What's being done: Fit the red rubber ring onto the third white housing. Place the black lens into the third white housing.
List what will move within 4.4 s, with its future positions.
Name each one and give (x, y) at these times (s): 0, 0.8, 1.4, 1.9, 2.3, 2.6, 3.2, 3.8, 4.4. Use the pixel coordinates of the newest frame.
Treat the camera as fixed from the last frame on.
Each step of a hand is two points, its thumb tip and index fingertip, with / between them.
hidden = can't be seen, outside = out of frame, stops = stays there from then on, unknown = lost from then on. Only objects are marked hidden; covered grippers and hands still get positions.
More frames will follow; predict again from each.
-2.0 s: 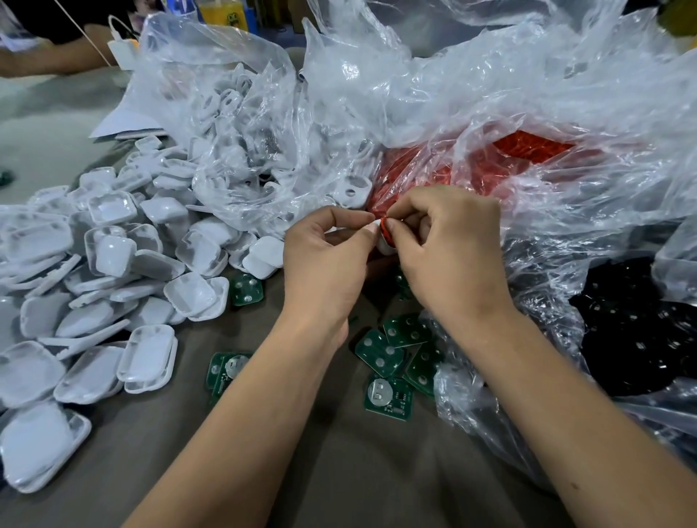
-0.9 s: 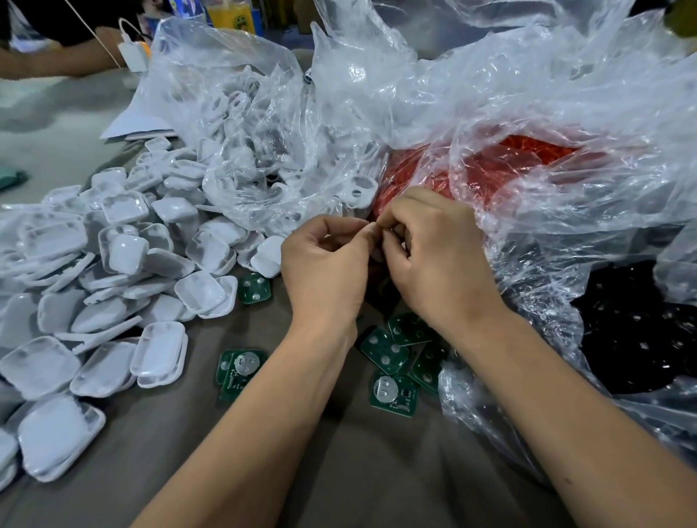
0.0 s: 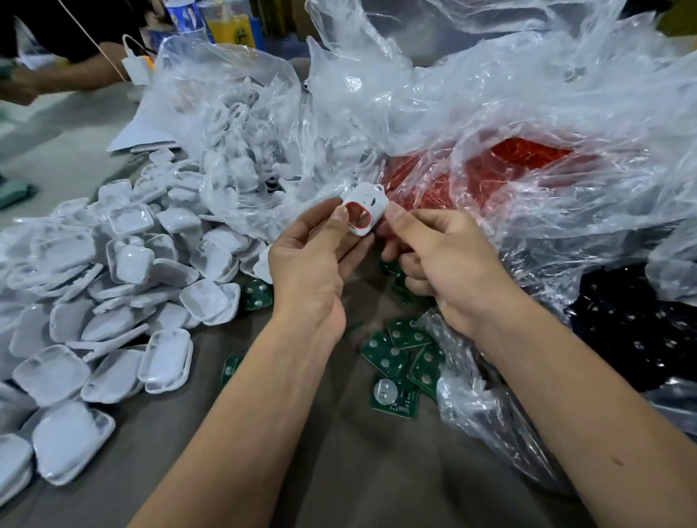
white plastic housing: (364, 208) (386, 193) (375, 208) (344, 208) (332, 202) (347, 204) (372, 208) (385, 208) (380, 213)
red rubber ring: (357, 214) (365, 216) (371, 218) (348, 212) (335, 206) (349, 211) (369, 219) (373, 227) (378, 235)
black oval lens: hidden hidden (439, 234) (398, 227) (385, 230) (373, 230) (370, 219) (381, 229) (378, 230)
left hand: (346, 218)/(344, 209) (374, 205)/(370, 196) (363, 212)/(363, 212) (340, 215)/(341, 211) (332, 206)/(339, 204) (338, 206)/(340, 202) (363, 212)/(358, 216) (381, 224)/(372, 223) (374, 225)/(362, 213)
right hand: (391, 207)/(389, 239) (384, 211)/(380, 204) (414, 189)/(397, 201) (386, 241)/(395, 201) (377, 245)/(385, 207) (378, 240)/(379, 226) (388, 226)/(386, 210) (384, 225)/(394, 209) (384, 229)/(390, 213)

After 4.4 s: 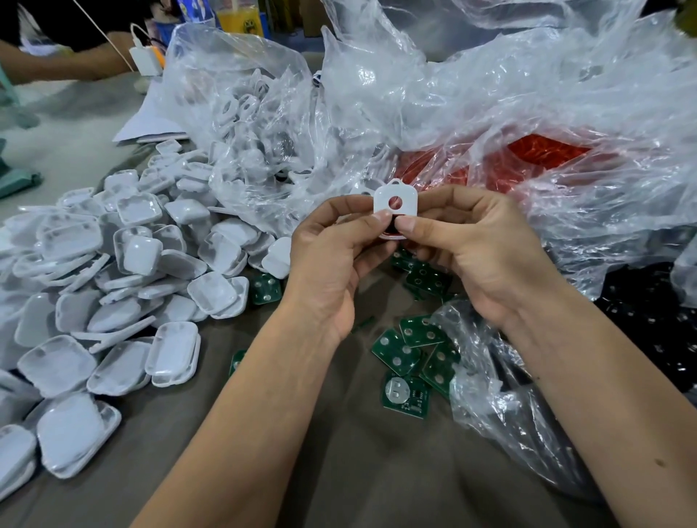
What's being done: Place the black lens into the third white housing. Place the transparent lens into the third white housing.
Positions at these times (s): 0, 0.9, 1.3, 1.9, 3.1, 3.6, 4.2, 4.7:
white plastic housing: (395, 208) (397, 195) (385, 199) (389, 200) (404, 196) (409, 198) (404, 202) (398, 205)
black oval lens: (392, 225) hidden hidden hidden (406, 204) (411, 206) (405, 210) (397, 212)
left hand: (388, 221)/(376, 207) (395, 211)/(387, 207) (387, 197)/(395, 198) (383, 194)/(397, 201) (386, 186)/(415, 191) (395, 191)/(423, 191) (389, 193)/(429, 198) (387, 194)/(426, 202)
right hand: (400, 225)/(405, 208) (402, 213)/(415, 193) (394, 215)/(406, 184) (393, 219)/(403, 196) (625, 71)/(622, 77) (601, 116)/(603, 106) (607, 111)/(606, 116) (590, 90)/(596, 80)

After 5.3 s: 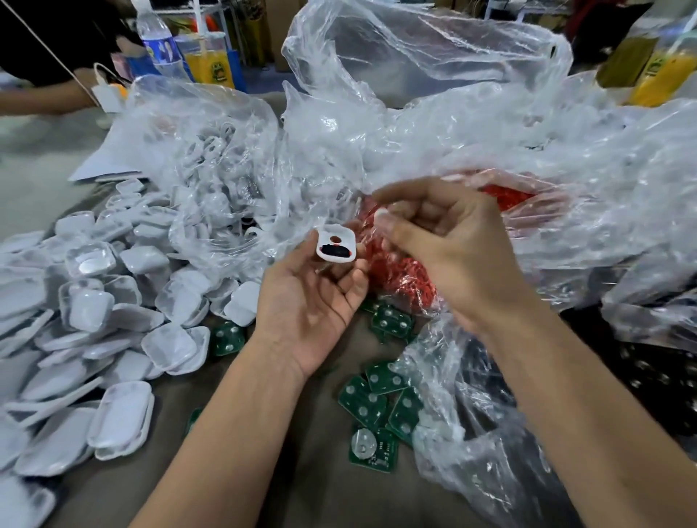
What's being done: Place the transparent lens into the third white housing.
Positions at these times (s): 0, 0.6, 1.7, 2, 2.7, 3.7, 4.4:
white plastic housing: (337, 243) (344, 258) (367, 271) (365, 271) (370, 272) (369, 280) (372, 258)
black oval lens: (335, 250) (342, 267) (366, 277) (365, 277) (369, 278) (366, 287) (362, 260)
small whitish round lens: (381, 217) (375, 245) (363, 260) (362, 259) (367, 263) hidden hidden
left hand: (327, 232)/(358, 235) (331, 246)/(367, 248) (358, 253)/(380, 264) (355, 251)/(379, 264) (360, 254)/(382, 265) (354, 264)/(372, 270) (361, 272)/(368, 247)
right hand: (382, 229)/(380, 208) (377, 239)/(370, 236) (372, 259)/(367, 250) (374, 258)/(364, 250) (378, 259)/(366, 254) (374, 272)/(387, 240) (382, 259)/(393, 237)

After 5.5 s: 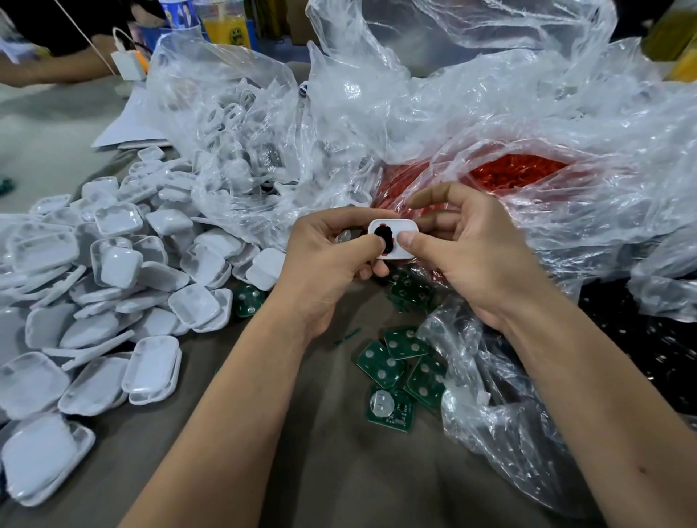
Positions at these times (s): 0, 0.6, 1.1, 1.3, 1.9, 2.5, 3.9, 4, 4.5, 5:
white plastic housing: (392, 238) (391, 237) (408, 240) (407, 241) (373, 205) (360, 200) (368, 207) (369, 208) (380, 211) (372, 214)
black oval lens: (383, 237) (382, 238) (401, 247) (403, 251) (373, 210) (362, 205) (370, 213) (371, 212) (383, 219) (371, 223)
translucent rectangular lens pad: hidden hidden hidden hidden hidden hidden (423, 94) (428, 89) (389, 185) (404, 186)
left hand: (385, 245)/(400, 222) (379, 248)/(389, 232) (408, 217)/(440, 239) (403, 227)/(436, 230) (367, 199)/(382, 203) (342, 196)/(366, 189) (351, 199)/(378, 198) (353, 202)/(378, 199) (366, 209)/(380, 198) (359, 202)/(386, 206)
right hand: (399, 236)/(409, 206) (395, 233)/(410, 219) (427, 241)/(422, 215) (416, 234)/(407, 202) (388, 217)/(389, 223) (385, 91)/(391, 125) (426, 110)/(420, 105) (429, 112)/(423, 92) (404, 200)/(406, 195) (416, 186)/(410, 162)

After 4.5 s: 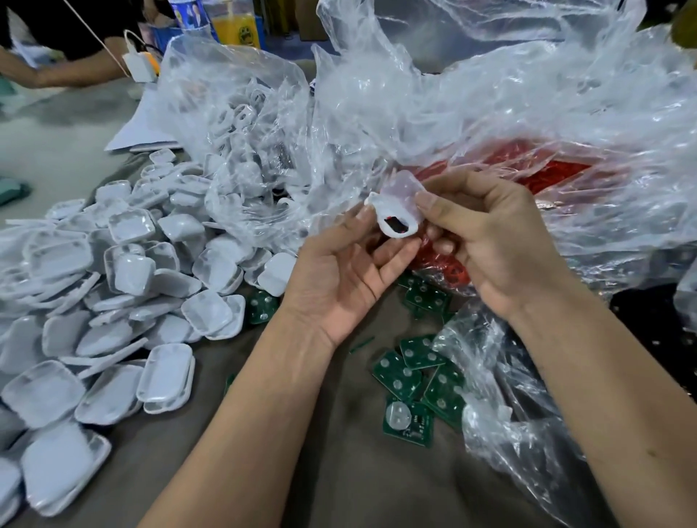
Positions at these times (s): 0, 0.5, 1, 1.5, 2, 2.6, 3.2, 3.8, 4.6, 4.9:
white plastic housing: (393, 216) (385, 219) (400, 230) (397, 230) (397, 232) (393, 221) stops
black oval lens: (396, 224) (383, 228) (398, 242) (395, 241) (396, 240) (394, 231) stops
translucent rectangular lens pad: (403, 189) (419, 191) (402, 227) (397, 229) (397, 232) (393, 221) stops
left hand: (379, 215)/(393, 201) (372, 207)/(400, 211) (389, 222)/(415, 225) (389, 222)/(411, 221) (387, 222)/(406, 222) (376, 221)/(404, 206) (380, 223)/(409, 202) (377, 220)/(400, 208) stops
right hand: (419, 205)/(421, 199) (431, 190)/(425, 165) (402, 211)/(414, 206) (398, 214)/(410, 208) (394, 217)/(406, 213) (412, 202)/(420, 192) (401, 226)/(404, 219) (404, 209)/(403, 205) (414, 185)/(400, 197) (406, 195)/(394, 201)

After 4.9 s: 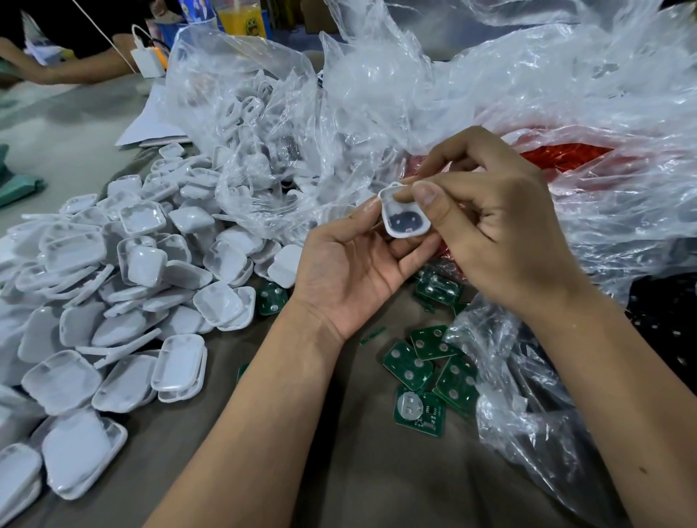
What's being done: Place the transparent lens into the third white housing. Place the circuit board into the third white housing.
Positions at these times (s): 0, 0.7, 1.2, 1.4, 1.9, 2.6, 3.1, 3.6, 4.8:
white plastic housing: (404, 211) (395, 203) (401, 204) (402, 204) (375, 194) (358, 186) (357, 184) (356, 183) (396, 197)
black oval lens: (406, 222) (396, 215) (405, 214) (405, 212) (387, 204) (363, 192) (362, 189) hidden hidden
translucent rectangular lens pad: (404, 211) (395, 203) (401, 205) (401, 205) (375, 194) (358, 186) (357, 184) (356, 183) (396, 195)
green circuit board with coin battery: (419, 412) (419, 412) (419, 412) (419, 412) (419, 412) (419, 412) (419, 412) (392, 385) (445, 164)
green circuit board with round contacts: (408, 366) (408, 366) (408, 366) (408, 366) (408, 366) (408, 366) (404, 314) hidden (385, 307)
left hand: (387, 207)/(411, 195) (379, 203)/(412, 183) (384, 204)/(411, 192) (386, 203)/(410, 192) (360, 196)/(383, 180) (347, 188)/(370, 171) (344, 188)/(366, 169) (339, 188)/(365, 169) (396, 216)/(394, 183)
right hand: (418, 183)/(405, 190) (428, 181)/(410, 213) (431, 173)/(407, 192) (426, 176)/(403, 194) (427, 188)/(431, 236) (383, 315)/(382, 304) (391, 297)/(401, 285) (383, 412)/(400, 366) (457, 176)/(449, 149)

